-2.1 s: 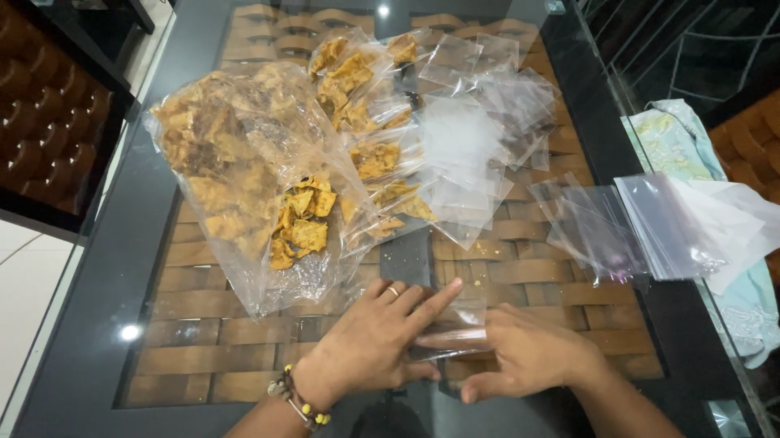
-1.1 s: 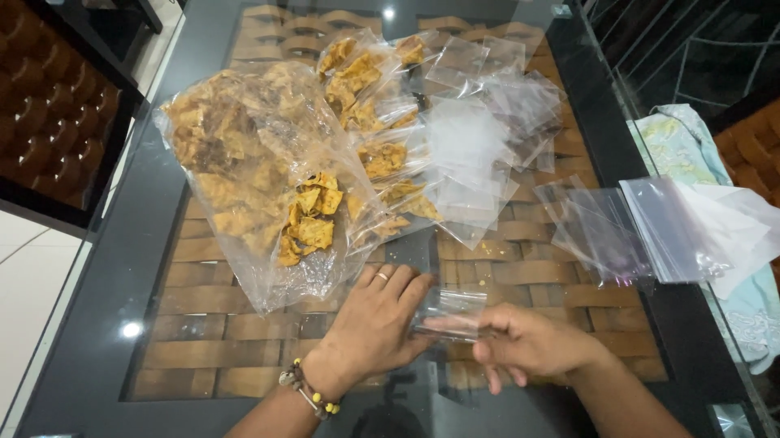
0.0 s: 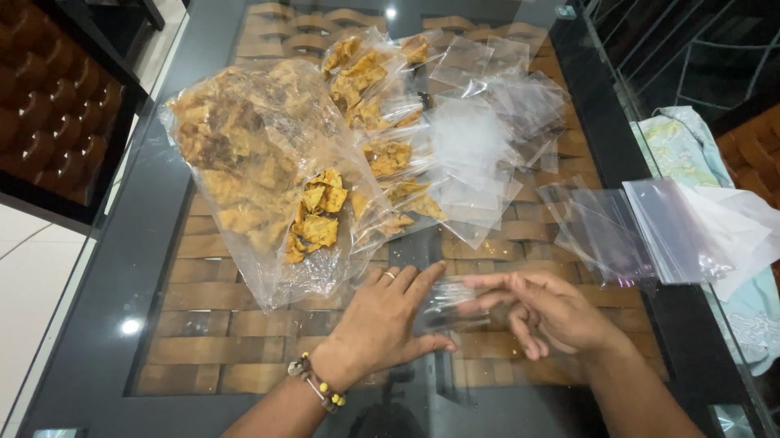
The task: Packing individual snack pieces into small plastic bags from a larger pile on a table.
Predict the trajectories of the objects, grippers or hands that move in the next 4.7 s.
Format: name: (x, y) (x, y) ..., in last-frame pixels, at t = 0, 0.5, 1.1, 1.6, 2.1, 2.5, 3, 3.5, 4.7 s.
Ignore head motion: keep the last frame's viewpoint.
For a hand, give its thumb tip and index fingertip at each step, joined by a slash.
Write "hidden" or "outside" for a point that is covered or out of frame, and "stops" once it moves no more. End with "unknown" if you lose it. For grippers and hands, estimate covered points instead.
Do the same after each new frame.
small clear plastic bag: (451, 304) (452, 301) hidden hidden (431, 395) (434, 403) (436, 406) (451, 397) (454, 301)
thin yellow snack chip: hidden hidden hidden hidden hidden hidden hidden (343, 207) (478, 286)
left hand: (456, 349)/(441, 264) (457, 352)/(439, 257) outside/(479, 421) unknown
right hand: (509, 279)/(466, 280) (557, 247)/(506, 263) (329, 243)/(294, 211) (257, 158)/(241, 87) (322, 200)/(295, 140) (311, 181)/(294, 148) (294, 189)/(262, 143) (345, 219)/(344, 217) (510, 295)/(484, 252)

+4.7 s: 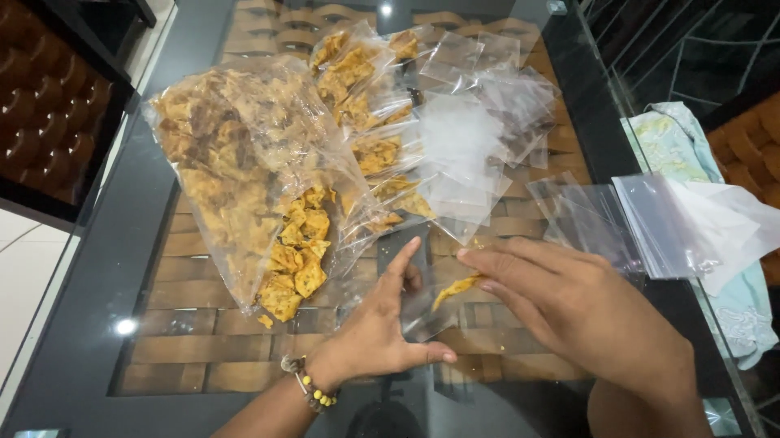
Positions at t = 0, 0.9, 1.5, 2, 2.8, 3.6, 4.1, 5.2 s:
small clear plastic bag: (436, 304) (430, 313) (488, 408) (493, 425) (469, 361) (435, 318) stops
thin yellow snack chip: (457, 290) (415, 315) (448, 405) (449, 421) (433, 365) (413, 323) (410, 322) (407, 327)
broad yellow snack chip: hidden hidden hidden hidden (324, 212) (486, 300) (479, 282) (426, 305)
left hand: (451, 359)/(413, 239) (451, 359)/(413, 241) outside/(498, 366) outside/(506, 385) (466, 410)/(472, 320) (455, 357)/(423, 263) (456, 355)/(419, 257) (447, 332)/(400, 251)
right hand: (489, 299)/(462, 255) (483, 305)/(445, 272) (328, 300)/(315, 289) (309, 230)/(273, 230) (361, 249)/(329, 241) (508, 316)/(479, 276) (493, 295)/(475, 262) (440, 319)/(434, 289)

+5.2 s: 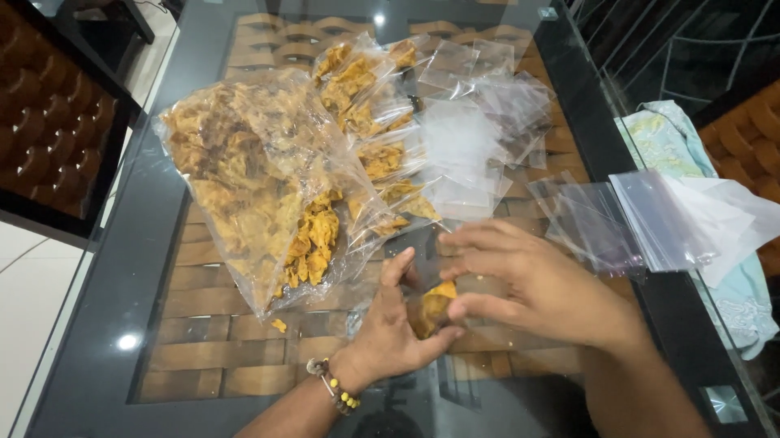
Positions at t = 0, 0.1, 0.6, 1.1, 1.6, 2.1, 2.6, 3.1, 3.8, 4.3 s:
small clear plastic bag: (441, 311) (442, 311) (447, 315) (444, 315) (438, 309) (450, 293) (457, 313) (499, 424) (468, 349) (451, 309)
broad yellow snack chip: (439, 301) (442, 300) (452, 306) (449, 309) (434, 300) (440, 284) (457, 313) (494, 424) (459, 344) (446, 307)
crinkled yellow snack chip: hidden hidden hidden hidden hidden hidden hidden hidden (346, 236) (523, 278)
left hand: (458, 328)/(409, 250) (458, 327)/(409, 249) (458, 330)/(415, 254) (449, 326)/(416, 254) (450, 326)/(414, 253) (462, 343)/(415, 238) (471, 355)/(446, 286) (495, 435)/(506, 397) (474, 397)/(446, 309) (466, 347)/(427, 277)
right hand: (453, 312)/(445, 285) (462, 314)/(448, 287) (474, 300)/(453, 300) (478, 298)/(446, 294) (454, 294)/(434, 296) (469, 277)/(447, 272) (510, 290)/(484, 279) (331, 253)/(327, 237) (353, 237)/(347, 235) (546, 292)/(549, 252)

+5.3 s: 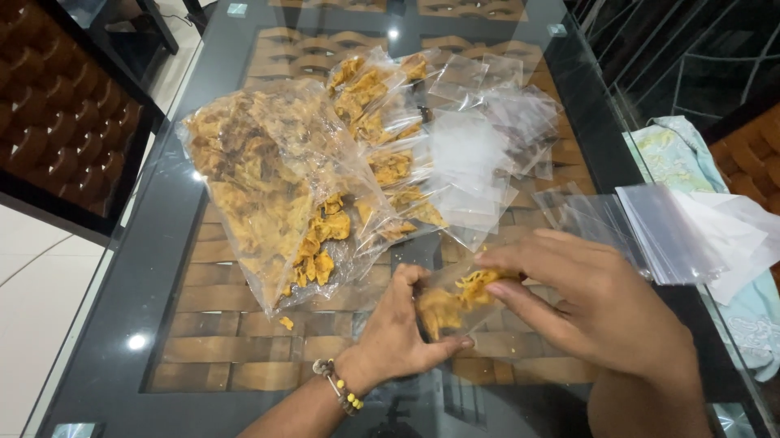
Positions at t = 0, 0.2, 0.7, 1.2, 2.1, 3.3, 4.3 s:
small clear plastic bag: (456, 304) (458, 304) (456, 304) (457, 313) (464, 288) (422, 62) (364, 97)
broad yellow snack chip: (439, 311) (440, 313) (439, 313) (446, 320) (454, 303) hidden hidden
crinkled yellow snack chip: (479, 285) (474, 285) (465, 286) (459, 297) (476, 267) hidden hidden
left hand: (469, 342)/(431, 284) (470, 343)/(432, 282) (468, 344)/(429, 277) (471, 359)/(442, 285) (452, 331)/(466, 293) (452, 319)/(451, 302) (471, 352)/(449, 320)
right hand: (494, 295)/(478, 262) (479, 287)/(470, 267) (489, 286)/(479, 265) (481, 299)/(480, 296) (489, 277)/(480, 258) (455, 29)/(461, 30) (461, 169)/(481, 137)

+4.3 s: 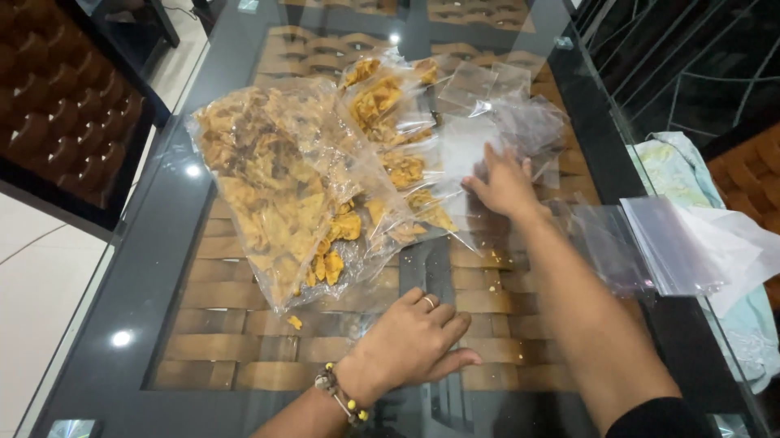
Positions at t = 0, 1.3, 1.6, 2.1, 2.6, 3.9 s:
small clear plastic bag: (487, 164) (479, 307) (479, 332) (480, 339) (489, 341) (462, 370)
left hand: (482, 358)/(459, 326) (450, 305)/(434, 266) (455, 313)/(460, 315) (468, 318)/(446, 345) (477, 332)/(440, 352) (482, 355)/(431, 358)
right hand: (468, 174)/(489, 143) (512, 330)/(504, 315) (528, 321)/(494, 300) (529, 295)/(510, 301) (512, 315)/(487, 307) (477, 359)/(464, 323)

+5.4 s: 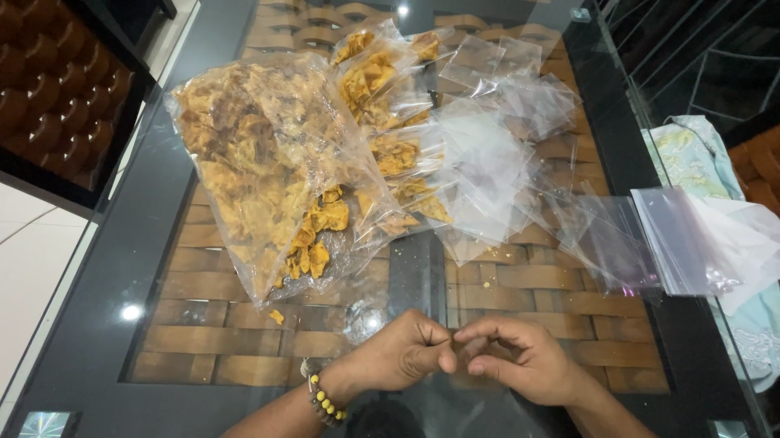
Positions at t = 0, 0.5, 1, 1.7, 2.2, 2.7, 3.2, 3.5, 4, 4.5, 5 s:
small clear plastic bag: (461, 363) (468, 377) (460, 364) (477, 358) (483, 353) (473, 342) (469, 337) (476, 345) (475, 346) (474, 350) (476, 334)
left hand: (457, 362)/(418, 361) (457, 349)/(458, 363) (468, 360)/(445, 365) (470, 352)/(461, 312) (469, 341)/(472, 315) (457, 324)/(456, 328) (458, 318)/(443, 326) (461, 326)/(450, 330) (461, 325)/(453, 325) (461, 323)/(458, 310) (477, 377)/(465, 286)
right hand: (469, 366)/(457, 338) (477, 347)/(469, 322) (474, 357)/(468, 330) (474, 321)/(502, 344) (477, 319)/(509, 341) (495, 328)/(490, 331) (493, 315)/(485, 328) (488, 335)/(478, 342) (489, 332)/(478, 340) (475, 342)/(479, 329) (484, 330)/(463, 328)

